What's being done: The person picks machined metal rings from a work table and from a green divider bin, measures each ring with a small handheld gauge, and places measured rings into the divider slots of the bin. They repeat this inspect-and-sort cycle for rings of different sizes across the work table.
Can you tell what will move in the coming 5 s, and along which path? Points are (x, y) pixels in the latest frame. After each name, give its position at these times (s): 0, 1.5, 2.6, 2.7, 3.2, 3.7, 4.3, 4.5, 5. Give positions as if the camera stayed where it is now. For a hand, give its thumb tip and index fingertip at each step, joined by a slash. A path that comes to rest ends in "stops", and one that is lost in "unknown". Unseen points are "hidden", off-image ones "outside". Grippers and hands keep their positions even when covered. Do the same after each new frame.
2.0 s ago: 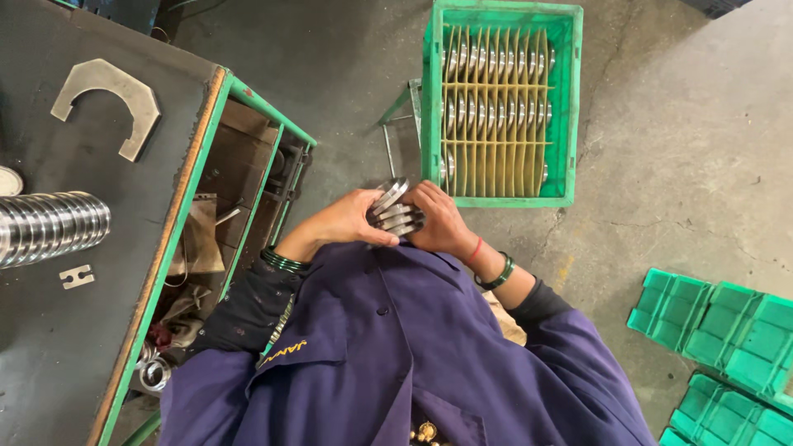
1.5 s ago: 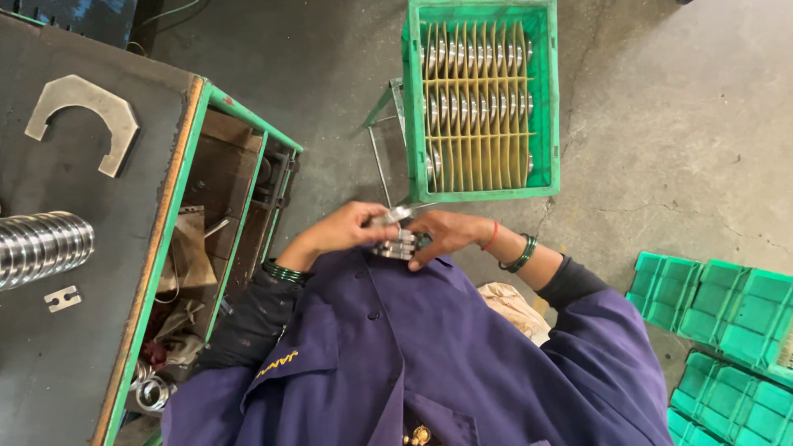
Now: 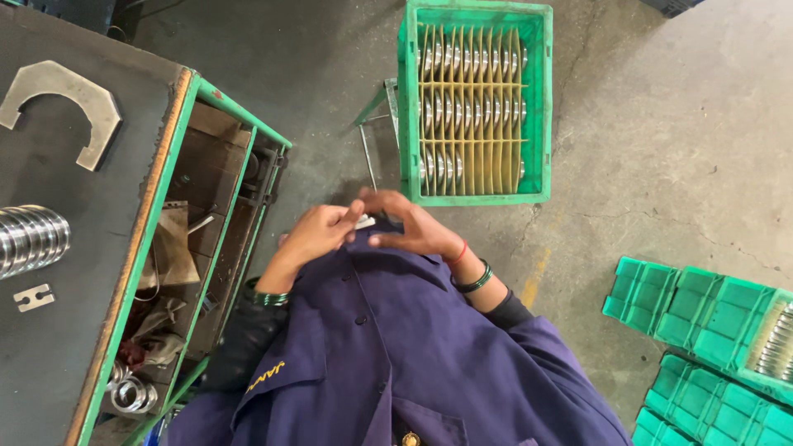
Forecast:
small H-shaped metal gauge: (33, 297) (33, 297) (145, 223) (157, 205) outside (36, 228) (71, 204) (85, 253) (79, 209)
machined metal ring: hidden outside outside outside outside outside outside outside (16, 254)
left hand: (357, 210)/(349, 234) (223, 242)/(220, 244) outside outside outside outside/(12, 272) outside/(28, 277) outside/(17, 275) (27, 233)/(65, 260)
right hand: (379, 239)/(371, 207) (329, 154)/(327, 144) (131, 216)/(133, 217) (147, 195)/(148, 199) outside outside/(24, 207) (31, 174)/(55, 192) (41, 216)/(42, 208) (40, 191)/(70, 192)

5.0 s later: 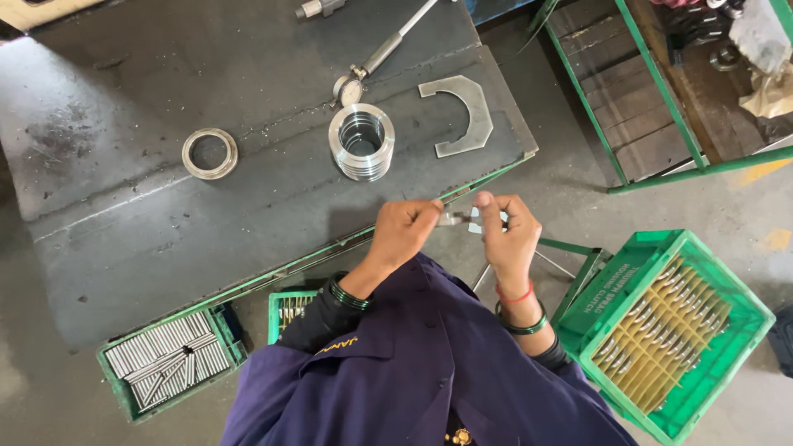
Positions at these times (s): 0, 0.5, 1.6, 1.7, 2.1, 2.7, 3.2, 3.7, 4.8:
small H-shaped metal gauge: (483, 221) (471, 228) (451, 224) (448, 225) (443, 232) (450, 227) (461, 231) (439, 260) (459, 236)
machined metal ring: (442, 218) (442, 221) (271, 194) stops
machined metal ring: (362, 135) (362, 135) (362, 135) (362, 135) (360, 131) (418, 230) (430, 239) (416, 241) (426, 242)
left hand: (437, 202)/(422, 227) (416, 204)/(412, 233) (305, 197)/(293, 188) (325, 188)/(306, 168) (377, 152)/(365, 141) (416, 216)/(408, 234) (411, 228)/(408, 252) (382, 230)/(392, 255) (394, 227)/(393, 251)
right hand: (482, 196)/(482, 204) (485, 201)/(470, 218) (461, 201)/(448, 217) (457, 202)/(445, 217) (454, 210)/(441, 222) (452, 198)/(449, 204) (474, 201)/(460, 215) (437, 232)/(433, 238) (469, 206)/(454, 219)

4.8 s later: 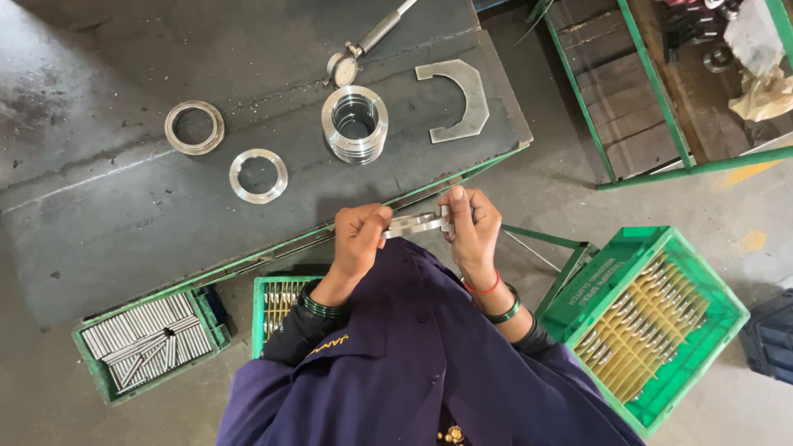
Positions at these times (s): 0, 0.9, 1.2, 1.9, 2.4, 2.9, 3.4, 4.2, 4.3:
small H-shaped metal gauge: (447, 221) (451, 210) (444, 216) (443, 225) (454, 228) (445, 224) (440, 236) (447, 229) (453, 231)
machined metal ring: (414, 224) (256, 172) stops
machined metal ring: (354, 118) (354, 118) (354, 118) (360, 188) (405, 237) (411, 236) (402, 240) (413, 234) (414, 235)
left hand: (382, 209)/(380, 234) (289, 182)/(274, 174) (327, 164)/(311, 145) (375, 174)/(368, 191) (408, 231)/(397, 245) (390, 232)/(386, 253) (380, 228)/(396, 246) (389, 221)/(386, 247) (385, 222)/(384, 250)
right hand: (458, 191)/(443, 204) (460, 188)/(448, 202) (450, 194)/(439, 206) (446, 205)/(438, 212) (439, 205)/(435, 214) (453, 198)/(442, 211) (427, 225)/(420, 217) (464, 202)/(449, 213) (470, 201)/(453, 215)

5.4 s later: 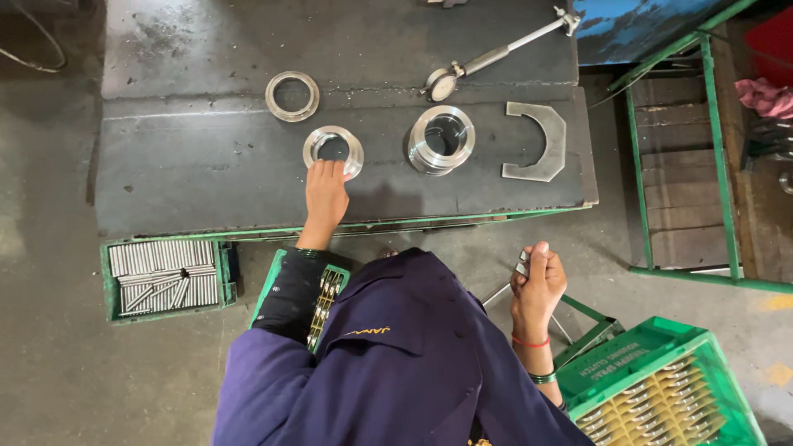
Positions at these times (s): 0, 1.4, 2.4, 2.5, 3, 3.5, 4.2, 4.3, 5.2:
small H-shaped metal gauge: (524, 263) (522, 247) (495, 255) (495, 248) (490, 248) (502, 245) (462, 240) (452, 240) (362, 157)
machined metal ring: (444, 135) (483, 240) (467, 235) (461, 237) (463, 244) (371, 177) (331, 148) (333, 150) hidden
left hand: (349, 168)/(343, 158) (474, 228)/(457, 245) (457, 216)/(451, 241) (459, 226)/(443, 247) (445, 228)/(432, 253) (384, 178)/(377, 191) (352, 173)/(350, 162) (348, 171)/(351, 160) (345, 187)/(343, 177)
right hand: (546, 248)/(529, 255) (525, 223)/(516, 233) (476, 239)/(482, 230) (494, 228)/(494, 232) (512, 224)/(495, 237) (518, 226)/(502, 238) (466, 219)/(459, 234) (454, 220)/(450, 232) (385, 211)/(385, 181)

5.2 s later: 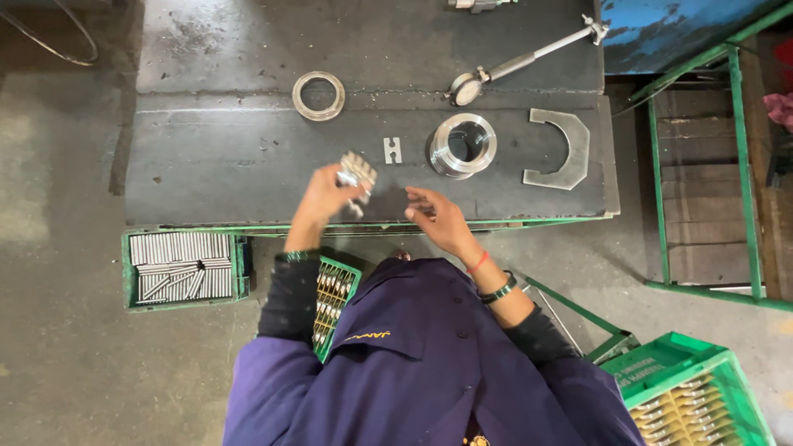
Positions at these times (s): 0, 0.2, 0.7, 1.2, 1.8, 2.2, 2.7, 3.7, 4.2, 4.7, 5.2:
bunch of shiny metal rings: (354, 181) (418, 236) (507, 344) (565, 401) (578, 424) outside outside (551, 374) outside outside hidden
left hand: (368, 188)/(366, 178) (422, 253)/(423, 241) (487, 350)/(496, 331) (574, 369)/(585, 353) (567, 403)/(564, 405) (534, 330)/(534, 331) (509, 323)/(510, 323) (546, 385)/(540, 384) (559, 387)/(558, 374) (537, 369)/(532, 355) (536, 362)/(532, 347)
right hand: (406, 213)/(408, 183) (436, 271)/(442, 207) (497, 376)/(506, 349) (547, 411)/(552, 397) (579, 441)/(579, 429) outside outside outside outside outside outside

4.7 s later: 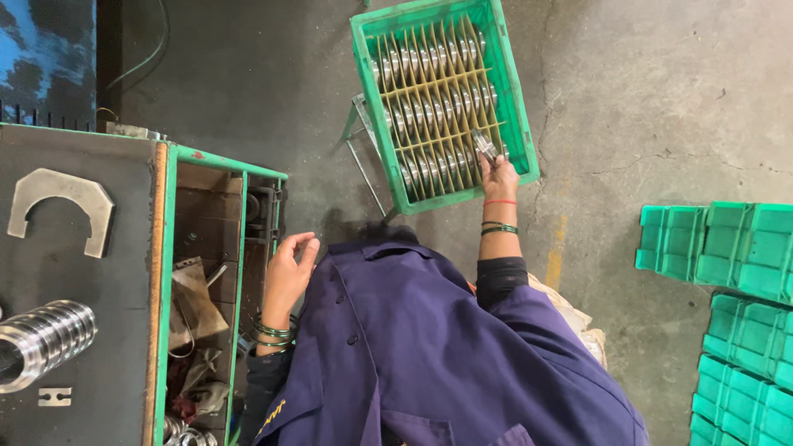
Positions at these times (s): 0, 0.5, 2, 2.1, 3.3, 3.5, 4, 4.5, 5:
small H-shaped metal gauge: (55, 396) (55, 396) (62, 373) (132, 314) (37, 392) (53, 357) (77, 351) (110, 376) (55, 380)
machined metal ring: (9, 362) (9, 362) (9, 362) outside (36, 409) (36, 404) (45, 403) outside outside
left hand: (316, 243)/(311, 237) (306, 245)/(299, 239) (29, 405)/(11, 409) (13, 373)/outside outside/(24, 423) outside/(28, 430) outside outside outside
right hand: (500, 138)/(497, 129) (491, 131)/(491, 122) (64, 382)/(63, 373) (118, 339)/(126, 327) outside outside/(15, 382) (15, 366)/(44, 370) (63, 395)/(89, 393) (45, 343)/outside

